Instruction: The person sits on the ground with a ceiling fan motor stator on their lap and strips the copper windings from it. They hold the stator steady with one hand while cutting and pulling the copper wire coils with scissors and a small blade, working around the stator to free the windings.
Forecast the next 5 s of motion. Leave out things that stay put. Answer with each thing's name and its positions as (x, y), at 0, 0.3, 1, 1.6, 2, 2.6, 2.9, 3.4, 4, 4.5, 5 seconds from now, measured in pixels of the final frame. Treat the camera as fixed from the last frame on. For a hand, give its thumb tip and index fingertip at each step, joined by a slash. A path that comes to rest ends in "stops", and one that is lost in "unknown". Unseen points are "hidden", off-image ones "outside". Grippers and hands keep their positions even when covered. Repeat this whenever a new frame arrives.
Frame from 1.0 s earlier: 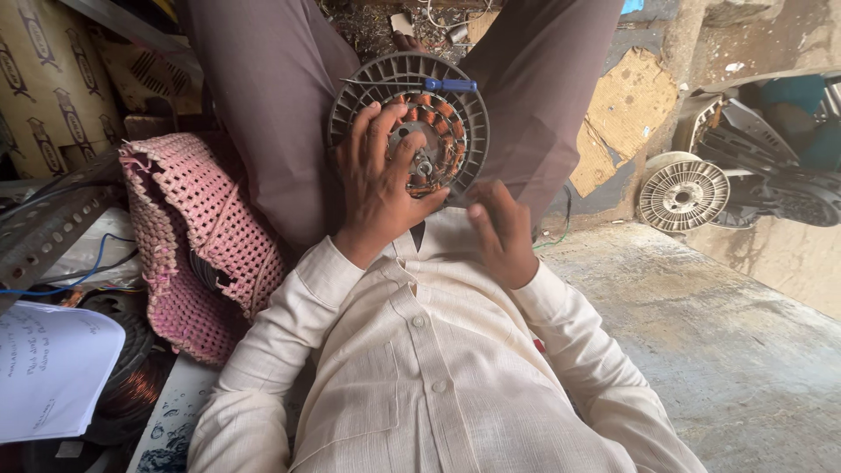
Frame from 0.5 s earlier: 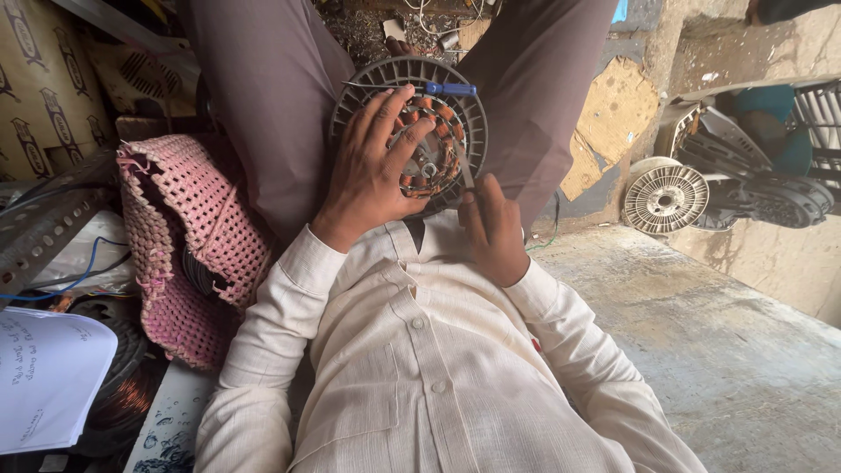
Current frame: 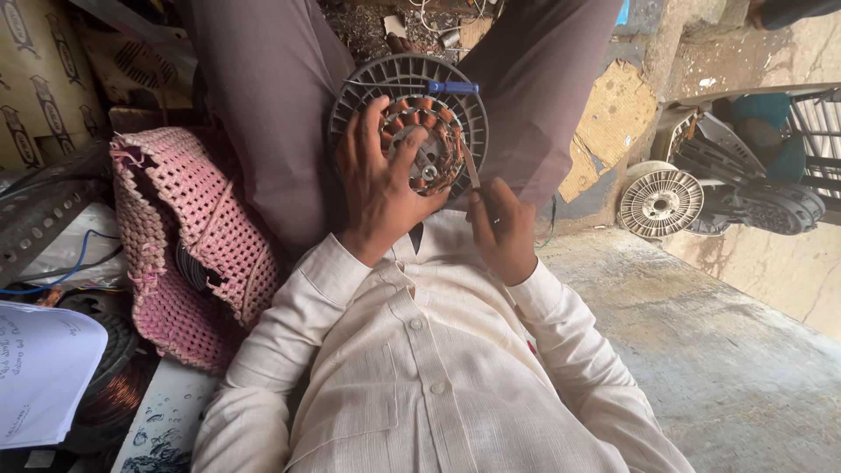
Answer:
small metal blade: (470, 168) (465, 171) (475, 168) (452, 150) (453, 133) (445, 137) (444, 133) (454, 139) (457, 143) (474, 152) (450, 142)
left hand: (446, 184)/(426, 126) (456, 197)/(420, 124) (424, 212)/(380, 127) (433, 105)/(433, 94) (424, 120)/(427, 87) (422, 115)/(416, 101) (420, 118)/(417, 105) (420, 125)/(420, 104) (415, 136)/(408, 99) (417, 195)/(416, 97) (432, 206)/(409, 94)
right hand: (476, 195)/(476, 200) (466, 193)/(473, 196) (487, 190)/(487, 202) (461, 175)/(471, 188) (470, 162)/(476, 162) (460, 163)/(460, 144) (461, 164)/(458, 149) (463, 166)/(467, 148) (459, 167)/(463, 139) (476, 167)/(478, 148) (462, 176)/(451, 149)

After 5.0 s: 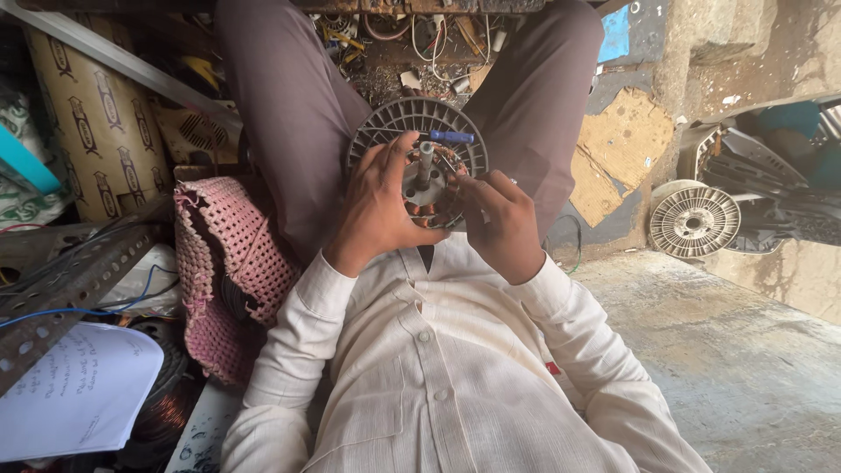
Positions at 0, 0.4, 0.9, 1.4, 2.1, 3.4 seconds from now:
small metal blade: (449, 167) (453, 161) (453, 157) (453, 154) (494, 179) (477, 221)
left hand: (444, 229)/(415, 131) (447, 225)/(417, 133) (448, 219)/(417, 141) (447, 219)/(419, 139) (437, 218)/(414, 165) (452, 216)/(417, 132)
right hand: (469, 199)/(456, 175) (469, 190)/(454, 167) (466, 191)/(449, 163) (490, 179)/(473, 159) (509, 202)/(508, 185) (472, 148)/(463, 128)

